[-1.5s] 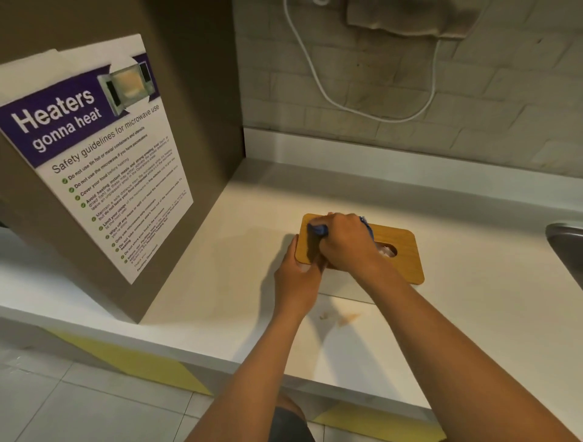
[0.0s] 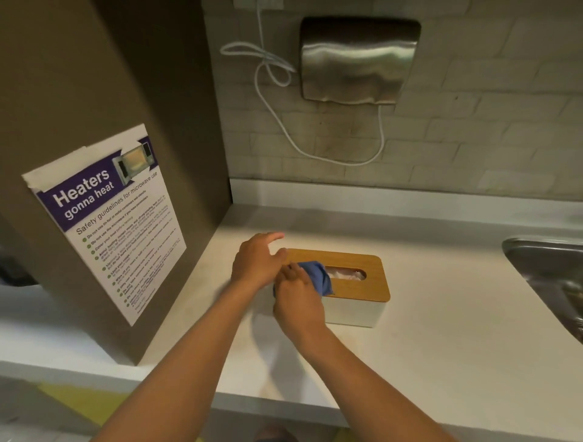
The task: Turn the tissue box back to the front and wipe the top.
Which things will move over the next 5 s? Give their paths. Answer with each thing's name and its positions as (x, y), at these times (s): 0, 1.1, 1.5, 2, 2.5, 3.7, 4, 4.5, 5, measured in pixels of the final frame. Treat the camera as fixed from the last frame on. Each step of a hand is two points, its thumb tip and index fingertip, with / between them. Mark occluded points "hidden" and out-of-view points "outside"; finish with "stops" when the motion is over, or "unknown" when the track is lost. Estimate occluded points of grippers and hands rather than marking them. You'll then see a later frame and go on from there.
blue cleaning cloth: (312, 278) (389, 298) (368, 286) (367, 277) (364, 260) (350, 263) (321, 261) (324, 266) (409, 294)
left hand: (284, 251)/(285, 240) (292, 264)/(292, 252) (292, 264)/(293, 251) (291, 269)/(290, 249) (293, 265)/(292, 249) (291, 267)/(280, 249) (287, 268)/(283, 250) (304, 271)/(300, 249) (325, 297)/(329, 275)
right hand: (283, 296)/(278, 283) (373, 309)/(358, 308) (372, 284)/(365, 285) (372, 273)/(364, 275) (366, 262)/(363, 264) (324, 265)/(319, 262) (300, 269)/(294, 267) (338, 273)/(320, 257) (411, 304)/(411, 273)

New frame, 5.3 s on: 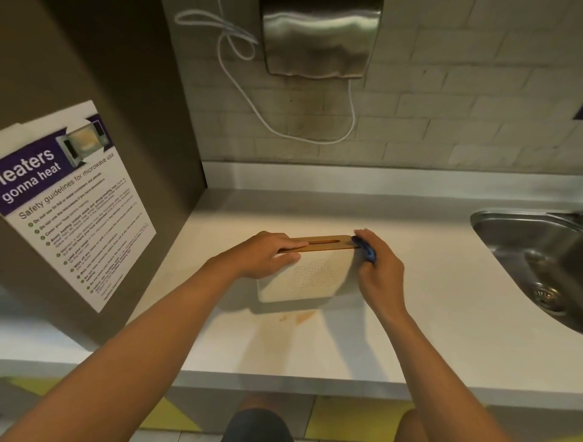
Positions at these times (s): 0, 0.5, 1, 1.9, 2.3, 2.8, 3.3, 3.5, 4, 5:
white tissue box with wooden lid: (308, 268) (301, 264) (301, 260) (306, 251) (305, 247) (306, 248) (306, 245) (306, 248) stops
blue cleaning cloth: (365, 250) (353, 238) (350, 233) (313, 259) (310, 252) (288, 256) (289, 249) (300, 260) (303, 266) (319, 259)
left hand: (297, 254)/(308, 241) (295, 244)/(304, 236) (290, 283)/(278, 229) (279, 284)/(265, 234) (279, 280)/(264, 231) (276, 276)/(265, 232) (276, 277)/(265, 235) (277, 284)/(264, 234) (278, 288)/(266, 237) (276, 289)/(265, 236)
right hand: (366, 256)/(359, 234) (330, 293)/(330, 232) (333, 281)/(329, 236) (300, 280)/(296, 251) (298, 276)/(290, 242) (273, 276)/(268, 249) (271, 267)/(269, 249) (294, 279)/(284, 252) (294, 288)/(283, 256) (317, 282)/(302, 250)

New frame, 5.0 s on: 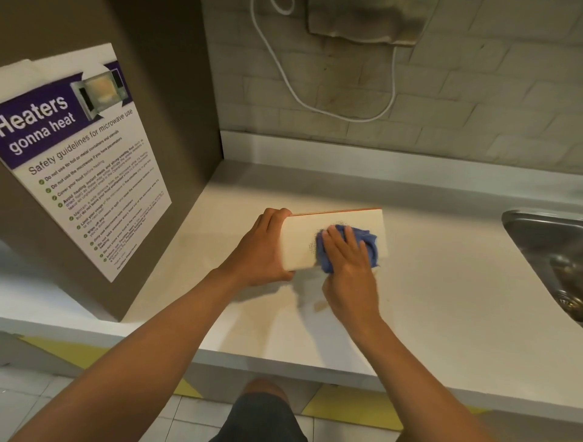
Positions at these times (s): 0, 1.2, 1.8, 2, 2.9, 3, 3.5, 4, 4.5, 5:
white tissue box with wooden lid: (333, 239) (330, 236) (332, 240) (330, 239) (331, 244) (332, 243) (319, 241) (322, 240) stops
blue cleaning cloth: (347, 247) (389, 225) (360, 239) (360, 240) (399, 255) (395, 252) (379, 265) (383, 266) (387, 265) (416, 243)
left hand: (297, 274)/(290, 217) (295, 275)/(290, 215) (292, 277)/(290, 217) (292, 274)/(291, 215) (298, 276)/(293, 211) (301, 276)/(286, 206) (272, 216)/(283, 215) (275, 216)/(285, 210) (271, 216)/(279, 215) (294, 243)/(291, 220)
right hand: (342, 271)/(329, 236) (393, 226)/(377, 220) (338, 254)/(333, 224) (349, 255)/(340, 228) (400, 244)/(397, 232) (394, 242)/(387, 230) (387, 240)/(370, 240) (391, 242)/(376, 242) (393, 238)/(379, 240) (423, 240)/(412, 231)

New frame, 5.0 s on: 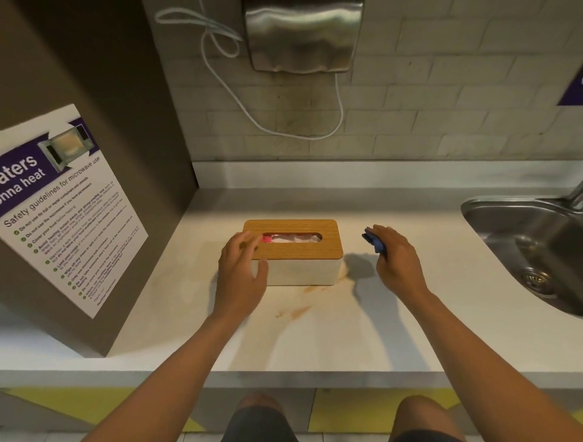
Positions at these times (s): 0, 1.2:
blue cleaning cloth: (374, 242) (391, 270)
left hand: (264, 257)/(259, 236) (287, 280)/(280, 255)
right hand: (379, 239)/(370, 231) (374, 279)/(372, 264)

